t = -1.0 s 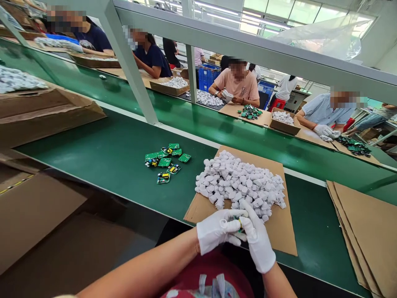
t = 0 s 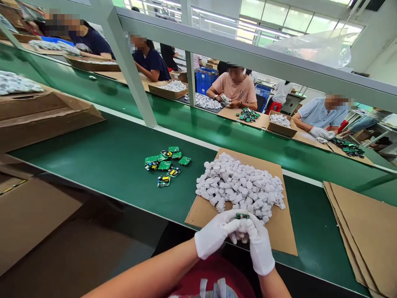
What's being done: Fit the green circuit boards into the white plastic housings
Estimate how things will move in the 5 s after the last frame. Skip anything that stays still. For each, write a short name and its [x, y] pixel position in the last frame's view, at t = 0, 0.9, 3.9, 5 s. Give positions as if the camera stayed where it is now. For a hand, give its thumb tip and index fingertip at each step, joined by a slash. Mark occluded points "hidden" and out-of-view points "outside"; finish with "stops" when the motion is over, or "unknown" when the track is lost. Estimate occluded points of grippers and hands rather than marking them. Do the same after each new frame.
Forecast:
green circuit board: [243, 216] [246, 246] hidden hidden
white plastic housing: [243, 222] [245, 260] [171, 129] [171, 129]
left hand: [248, 223]/[253, 218] [249, 255]/[251, 262] [257, 247]/[262, 240] [178, 163]/[182, 157]
right hand: [246, 218]/[236, 218] [244, 253]/[240, 239] [236, 248]/[231, 212] unknown

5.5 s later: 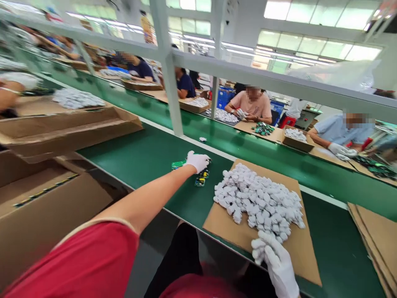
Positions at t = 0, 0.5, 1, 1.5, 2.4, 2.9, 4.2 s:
green circuit board: [207, 163] [246, 228] [256, 238] [256, 239] [256, 240] [263, 239] [262, 236]
white plastic housing: hidden hidden [297, 237] [322, 241] [306, 252] [282, 246] [270, 242]
left hand: [211, 162]/[211, 160] [244, 224]/[248, 223] [256, 235]/[257, 235] [257, 236]/[257, 237] [257, 236]/[257, 236] [265, 237]/[269, 235] [269, 247]/[272, 233]
right hand: [267, 246]/[261, 235] [290, 239]/[292, 231] [291, 234]/[295, 232] [314, 231]/[313, 231] [309, 247]/[304, 241] [284, 244]/[276, 240] [274, 253]/[270, 243]

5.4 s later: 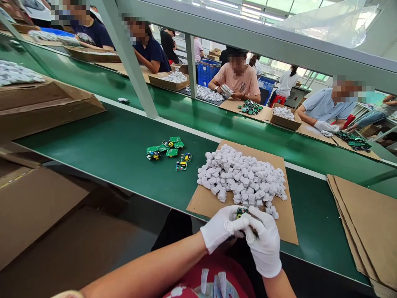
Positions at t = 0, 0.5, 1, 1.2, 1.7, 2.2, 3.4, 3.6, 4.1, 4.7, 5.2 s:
green circuit board: [243, 213] [249, 216] [247, 216] [247, 213] [244, 222] [245, 218] [245, 219] [246, 218] [248, 219] [249, 219] [245, 216]
white plastic housing: [246, 217] [249, 221] [248, 222] hidden hidden hidden hidden hidden hidden [253, 227] [251, 224]
left hand: [250, 220]/[252, 220] [251, 217]/[254, 222] [251, 219]/[253, 224] [249, 216]/[251, 221] [246, 222]/[253, 220] [245, 224]/[252, 224] [255, 231]/[256, 221] [254, 241]/[258, 224] [255, 240]/[259, 225] [254, 224]/[256, 224] [254, 224]/[251, 227]
right hand: [248, 223]/[246, 217] [246, 221]/[249, 205] [246, 220]/[245, 206] [246, 220]/[246, 203] [246, 220]/[245, 204] [242, 225]/[245, 205] [250, 219]/[242, 208] stops

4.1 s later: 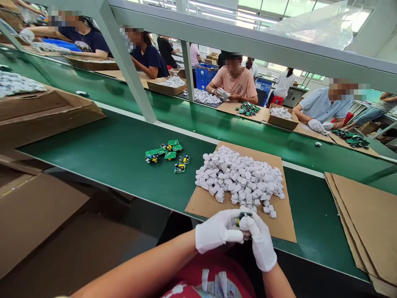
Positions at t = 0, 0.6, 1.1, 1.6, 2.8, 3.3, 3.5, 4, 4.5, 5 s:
white plastic housing: hidden [245, 223] [243, 220] [245, 219] [218, 125] [197, 125] stops
green circuit board: [184, 160] [184, 160] [184, 160] [184, 160] hidden hidden hidden [182, 155] [223, 195] [237, 216]
left hand: [250, 237]/[255, 224] [250, 222]/[253, 222] [249, 222]/[248, 225] [246, 217]/[249, 222] [220, 132]/[217, 129] [190, 150]/[193, 148] [184, 161]/[186, 158] [190, 160]/[189, 153] [218, 196]/[222, 194] [237, 230]/[239, 209]

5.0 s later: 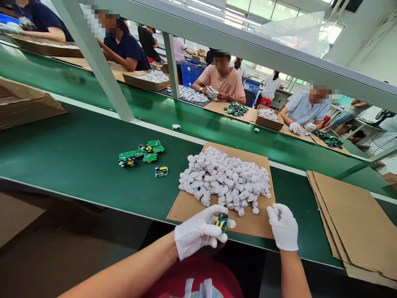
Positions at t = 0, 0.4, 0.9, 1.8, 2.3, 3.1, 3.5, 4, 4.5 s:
green circuit board: [222, 222] [228, 225] [224, 220] [225, 220] [231, 220] [229, 220] [229, 219] [230, 218] [233, 218]
white plastic housing: hidden hidden hidden [271, 210] [246, 228] [238, 221] [235, 220] [234, 223] [233, 224]
left hand: [223, 235]/[226, 213] [231, 228]/[233, 211] [228, 223]/[228, 209] [229, 223]/[229, 213] [239, 229]/[238, 222] [236, 227]/[243, 213] [237, 225]/[242, 218] [240, 225]/[241, 223] [241, 223]/[238, 227]
right hand: [270, 208]/[274, 208] [272, 211]/[271, 210] [257, 227]/[267, 209] [272, 220]/[271, 208] [249, 233]/[249, 222] [240, 227]/[236, 214] [238, 225]/[234, 215] [239, 226]/[234, 215] [234, 226]/[241, 203]

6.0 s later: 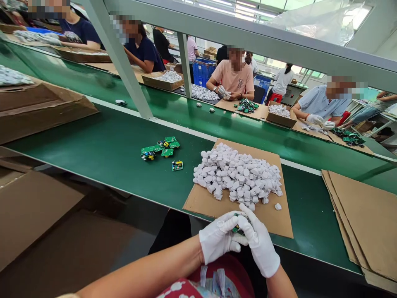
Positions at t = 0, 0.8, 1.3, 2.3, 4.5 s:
green circuit board: [237, 223] [241, 214] [241, 216] [243, 213] hidden
white plastic housing: hidden [241, 219] [240, 221] [242, 218] [212, 134]
left hand: [239, 218]/[247, 220] [249, 224]/[250, 226] [247, 220]/[249, 233] [253, 223]/[255, 225] [217, 128]/[214, 126]
right hand: [243, 222]/[241, 205] [243, 221]/[238, 210] [240, 219]/[236, 210] [252, 214]/[237, 208] [275, 196]/[277, 198]

